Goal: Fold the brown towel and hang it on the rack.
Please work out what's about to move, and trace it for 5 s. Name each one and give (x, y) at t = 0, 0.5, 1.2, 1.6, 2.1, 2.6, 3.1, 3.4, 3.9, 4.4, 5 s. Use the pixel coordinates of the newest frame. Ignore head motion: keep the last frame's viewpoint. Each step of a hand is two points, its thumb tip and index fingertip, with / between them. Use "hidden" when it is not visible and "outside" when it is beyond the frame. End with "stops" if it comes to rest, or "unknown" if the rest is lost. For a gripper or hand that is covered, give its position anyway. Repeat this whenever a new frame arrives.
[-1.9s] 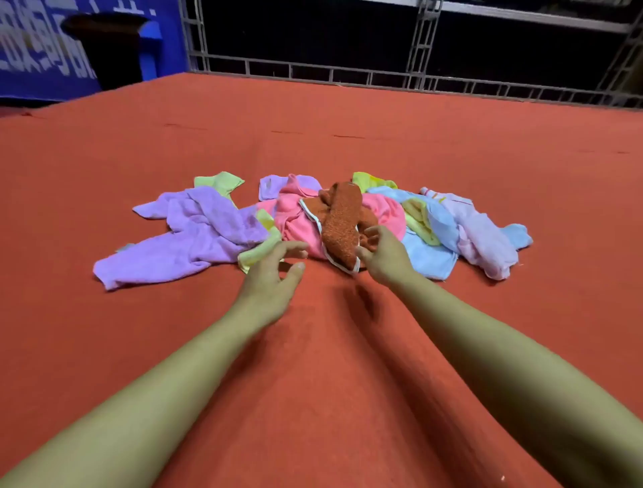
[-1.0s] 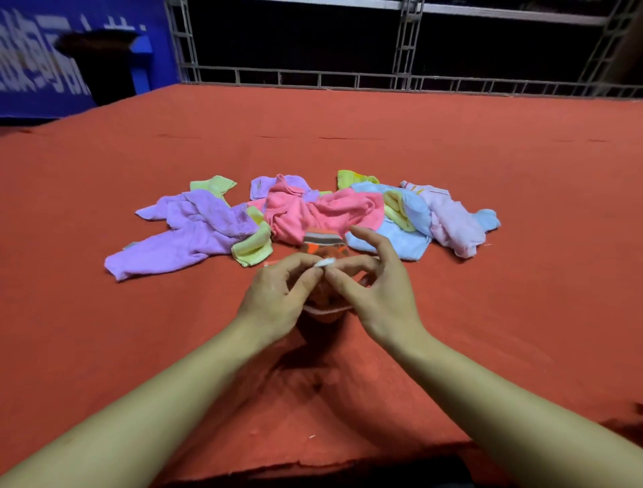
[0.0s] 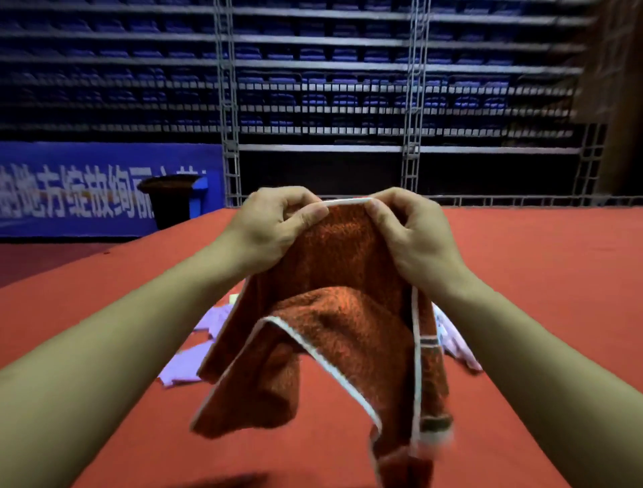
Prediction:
brown towel with leaf-patterned border: (332, 312) (320, 424) (324, 411) (328, 400) (320, 417) (353, 394) (347, 378) (342, 403) (319, 405) (343, 418) (386, 469)
left hand: (325, 206)/(324, 220) (309, 351)/(305, 361) (308, 339)/(309, 315) (314, 332)/(309, 304) (309, 354)/(306, 330) (305, 315)/(300, 283) (316, 300)/(320, 283) (321, 333)/(318, 320) (432, 457)/(433, 425) outside (457, 376)/(445, 361)
right hand: (366, 202)/(361, 210) (398, 380)/(396, 384) (429, 363)/(402, 333) (421, 343)/(423, 316) (424, 380)/(420, 357) (482, 306)/(502, 269) (473, 321)/(470, 296) (453, 341)/(449, 324) (464, 447)/(454, 406) outside/(513, 461) (524, 480)/(524, 430)

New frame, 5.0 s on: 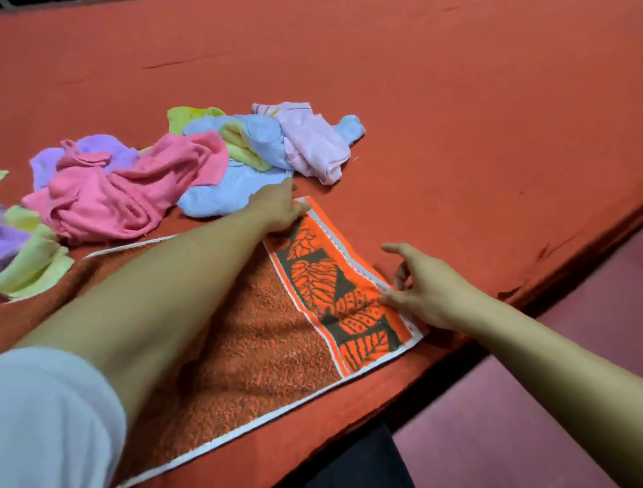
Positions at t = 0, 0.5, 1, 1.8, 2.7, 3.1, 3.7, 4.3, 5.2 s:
brown towel with leaf-patterned border: (236, 347) (277, 315) (208, 360) (127, 362) (55, 438) (111, 373) (148, 360) (165, 356) (113, 450)
left hand: (308, 203)/(293, 189) (335, 169)/(328, 151) (200, 285)/(201, 262) outside outside outside outside outside outside
right hand: (378, 296)/(377, 243) (427, 265)/(442, 211) (290, 303)/(281, 259) outside outside outside (3, 298)/(3, 278) (77, 275)/(56, 241) outside

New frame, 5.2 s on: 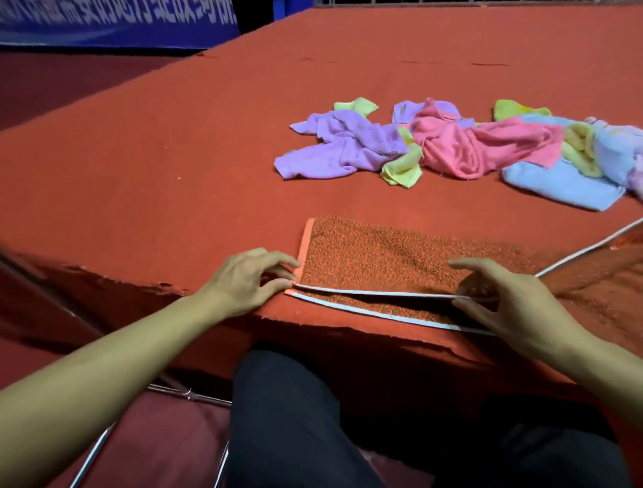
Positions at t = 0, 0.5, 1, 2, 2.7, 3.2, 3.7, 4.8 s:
brown towel with leaf-patterned border: (472, 282) (496, 280) (482, 285) (460, 290) (464, 300) (524, 296) (567, 324) (571, 321)
left hand: (293, 282)/(300, 264) (304, 291)/(311, 270) (277, 297)/(282, 288) (313, 218)/(313, 204) (576, 229)/(564, 212) (610, 210)/(611, 190) outside outside
right hand: (454, 307)/(444, 264) (397, 312)/(391, 268) (356, 314)/(341, 277) (374, 233)/(372, 208) outside/(641, 195) outside outside outside

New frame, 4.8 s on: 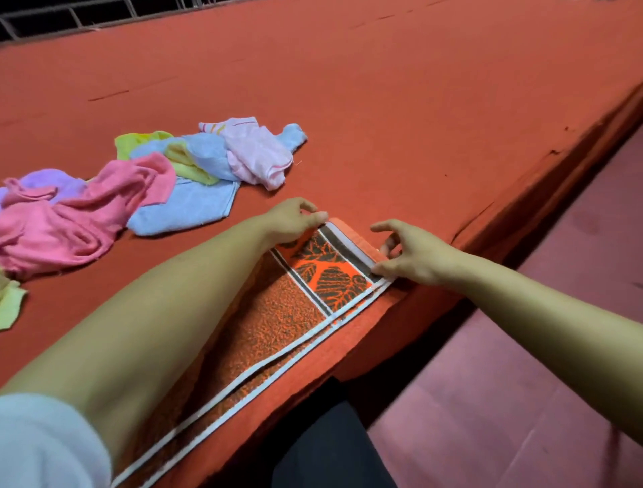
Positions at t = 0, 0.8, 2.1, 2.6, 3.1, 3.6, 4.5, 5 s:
brown towel with leaf-patterned border: (251, 337) (254, 334) (144, 402) (103, 436) (107, 441) (107, 443) (129, 414) (89, 484)
left hand: (328, 214)/(319, 221) (330, 232)/(326, 210) (132, 458)/(126, 430) outside outside outside outside outside
right hand: (372, 270)/(369, 227) (376, 250)/(375, 217) (215, 383)/(195, 345) (170, 446)/(135, 421) (173, 457)/(131, 430) outside outside outside

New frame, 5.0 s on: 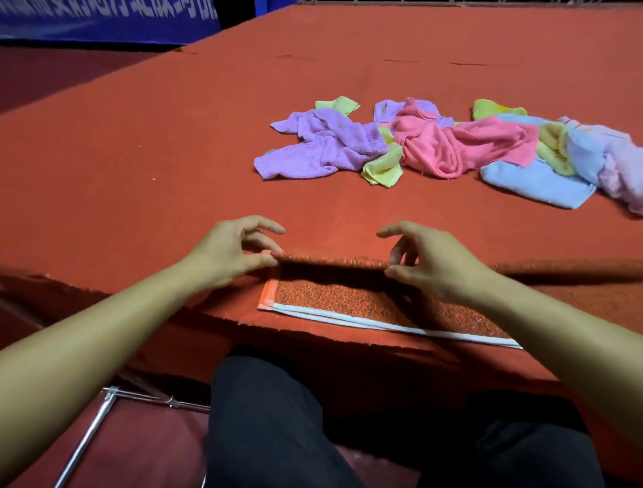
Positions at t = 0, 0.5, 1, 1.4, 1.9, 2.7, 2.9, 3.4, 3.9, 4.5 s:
brown towel with leaf-patterned border: (472, 307) (497, 311) (489, 312) (584, 325) outside outside outside outside outside outside
left hand: (271, 266)/(281, 236) (280, 311)/(280, 294) (505, 269)/(516, 253) outside/(628, 272) (633, 288)/(642, 263) outside outside outside outside outside
right hand: (387, 273)/(375, 237) (384, 323)/(371, 284) (534, 288)/(532, 254) outside outside outside outside outside outside outside

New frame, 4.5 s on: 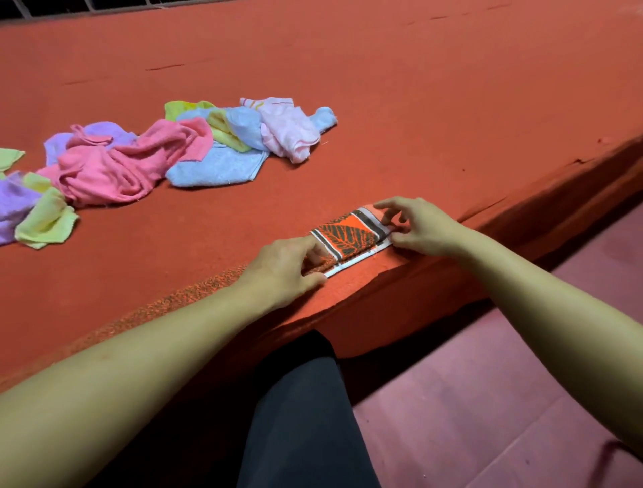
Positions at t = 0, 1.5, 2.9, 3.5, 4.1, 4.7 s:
brown towel with leaf-patterned border: (216, 290) (171, 328) (235, 304) (235, 304) (254, 280) (233, 289)
left hand: (324, 277)/(325, 259) (92, 377)/(90, 358) outside (253, 243)/(256, 219) (359, 231)/(364, 201) (348, 213)/(309, 165)
right hand: (392, 235)/(374, 208) (205, 319)/(180, 299) (128, 356)/(132, 310) (336, 216)/(323, 197) (360, 211)/(357, 186) (354, 209)/(347, 167)

